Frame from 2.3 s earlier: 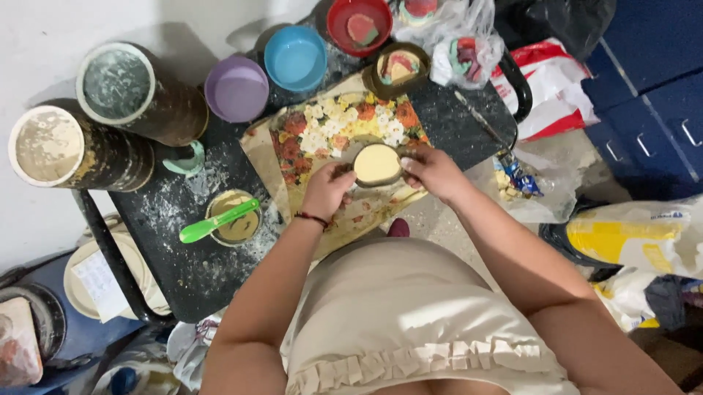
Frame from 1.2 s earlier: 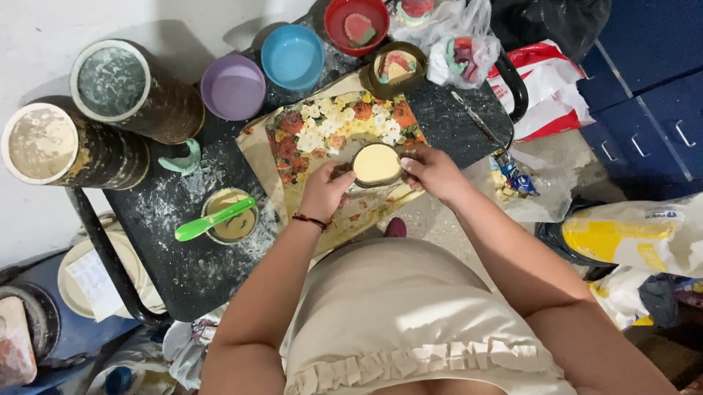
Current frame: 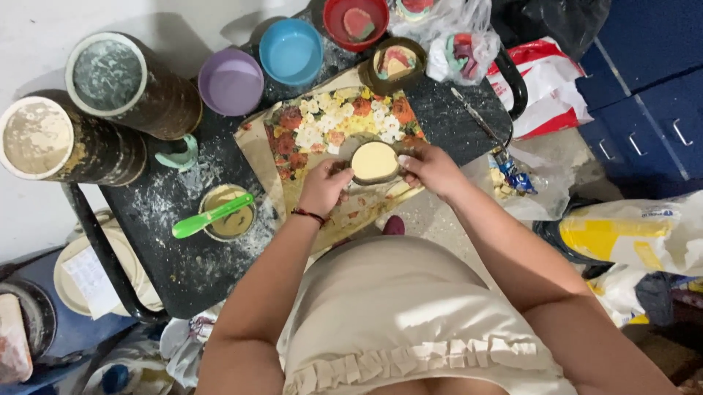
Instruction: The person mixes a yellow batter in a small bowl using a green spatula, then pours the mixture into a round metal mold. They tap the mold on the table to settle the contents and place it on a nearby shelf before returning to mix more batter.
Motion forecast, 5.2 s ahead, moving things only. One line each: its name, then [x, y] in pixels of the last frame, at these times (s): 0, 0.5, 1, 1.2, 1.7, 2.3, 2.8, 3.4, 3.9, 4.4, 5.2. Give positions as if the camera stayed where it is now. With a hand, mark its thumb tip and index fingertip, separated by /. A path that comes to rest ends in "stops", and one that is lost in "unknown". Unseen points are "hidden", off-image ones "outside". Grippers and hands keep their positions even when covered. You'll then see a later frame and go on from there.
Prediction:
left hand: [353, 170]/[348, 169] [356, 170]/[349, 168] [356, 171]/[348, 168] [354, 170]/[347, 169] [353, 170]/[350, 170] [354, 171]/[347, 169] [353, 170]/[347, 169] [294, 194]/[279, 170] [258, 240]/[200, 188] [260, 218]/[219, 174] [228, 220]/[214, 203]
right hand: [401, 159]/[400, 160] [403, 162]/[401, 159] [403, 160]/[402, 156] [403, 160]/[403, 158] [402, 160]/[403, 160] [400, 159]/[401, 159] [402, 160]/[402, 159] [374, 140]/[394, 153] [281, 210]/[269, 213] [279, 208]/[258, 213] [341, 198]/[313, 183]

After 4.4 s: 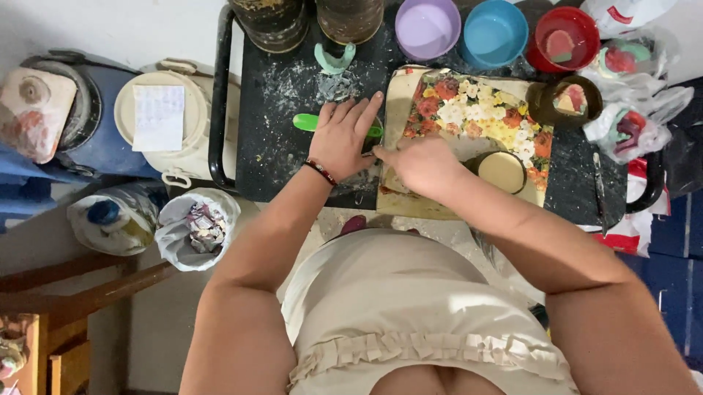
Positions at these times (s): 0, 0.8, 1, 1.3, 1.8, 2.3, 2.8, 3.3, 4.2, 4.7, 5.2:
round metal mold filled with yellow plaster: [500, 173] [511, 168] [499, 168] [495, 167] [495, 168] [592, 281] outside outside outside outside outside
left hand: [369, 155]/[380, 94] [343, 138]/[343, 116] [349, 131]/[352, 115] [355, 138]/[362, 113] [405, 212]/[409, 194] [473, 243]/[475, 226] [624, 393]/[632, 376] outside outside outside outside
right hand: [399, 157]/[376, 149] [473, 180]/[460, 153] [517, 171]/[504, 161] [486, 205]/[494, 139] [497, 196]/[487, 146] [566, 298]/[608, 252] outside outside outside outside outside

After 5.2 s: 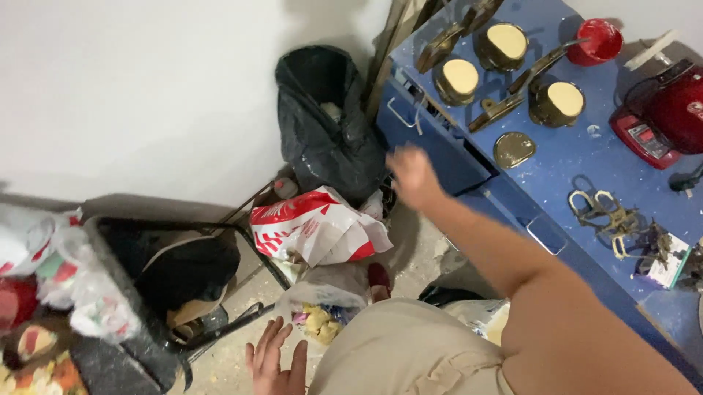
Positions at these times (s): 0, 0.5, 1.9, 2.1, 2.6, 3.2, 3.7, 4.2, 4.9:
metal mold with pink dental cast: [35, 343] [35, 343] outside outside outside outside stops
left hand: [305, 342]/[293, 324] outside outside outside outside outside outside outside outside
right hand: [393, 174]/[388, 161] [321, 306]/[337, 302] outside outside outside outside outside outside outside

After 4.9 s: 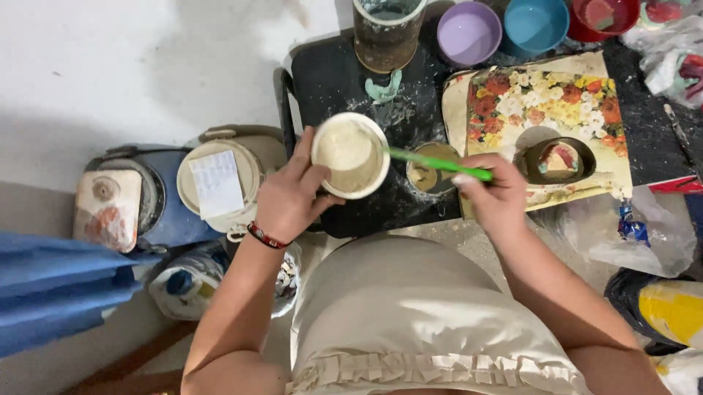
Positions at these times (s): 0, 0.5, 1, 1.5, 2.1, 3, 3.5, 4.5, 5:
green-handled spatula: [439, 163] [394, 171] [408, 174] [470, 159] [444, 170] [406, 173] [479, 155] [395, 183] [417, 170]
tall canister of cream powder: [347, 158] [359, 176] [360, 171] [360, 168] [359, 168] [358, 170] [356, 163] [359, 173] [362, 172]
left hand: [341, 195]/[321, 176] [377, 222]/[364, 195] [384, 216]/[370, 192] [381, 210]/[367, 185] [382, 211]/[367, 188] [383, 213]/[368, 190] [375, 204]/[359, 183] [383, 216]/[369, 194] [386, 214]/[373, 192]
right hand: [456, 177]/[463, 163] [406, 176]/[395, 167] [428, 163]/[425, 160] [507, 153]/[500, 149] [456, 179]/[447, 169] [424, 163]/[420, 160] [504, 152]/[498, 145] [411, 179]/[405, 169] [442, 163]/[439, 159]

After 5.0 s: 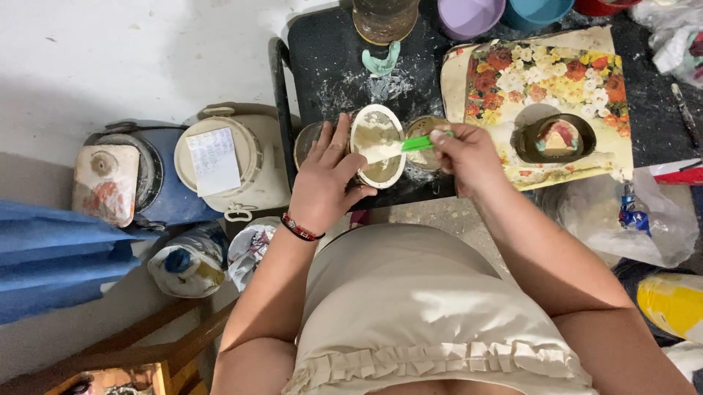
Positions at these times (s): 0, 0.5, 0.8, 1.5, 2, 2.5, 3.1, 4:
green-handled spatula: [409, 145] [459, 140] [463, 137] [464, 130] [462, 140] [460, 148] [442, 161] [442, 161]
tall canister of cream powder: [355, 148] [350, 142] [351, 144] [350, 143] [351, 144] [320, 99] [307, 7] [308, 7]
blue plastic bowl: [538, 9] [538, 9] [538, 9] [538, 9] [538, 9] [538, 9] outside [512, 84]
left hand: [375, 187]/[362, 164] [365, 181]/[347, 159] [365, 183]/[348, 161] [367, 184]/[350, 161] [366, 184]/[349, 162] [324, 131]/[300, 113] [314, 30]/[291, 21] [399, 140]/[397, 119]
right hand: [434, 136]/[432, 134] [468, 146]/[469, 140] [483, 147]/[480, 134] [481, 138]/[479, 130] [469, 141]/[466, 135] [460, 137]/[455, 143] [521, 34]/[541, 10] [502, 143]/[515, 129]

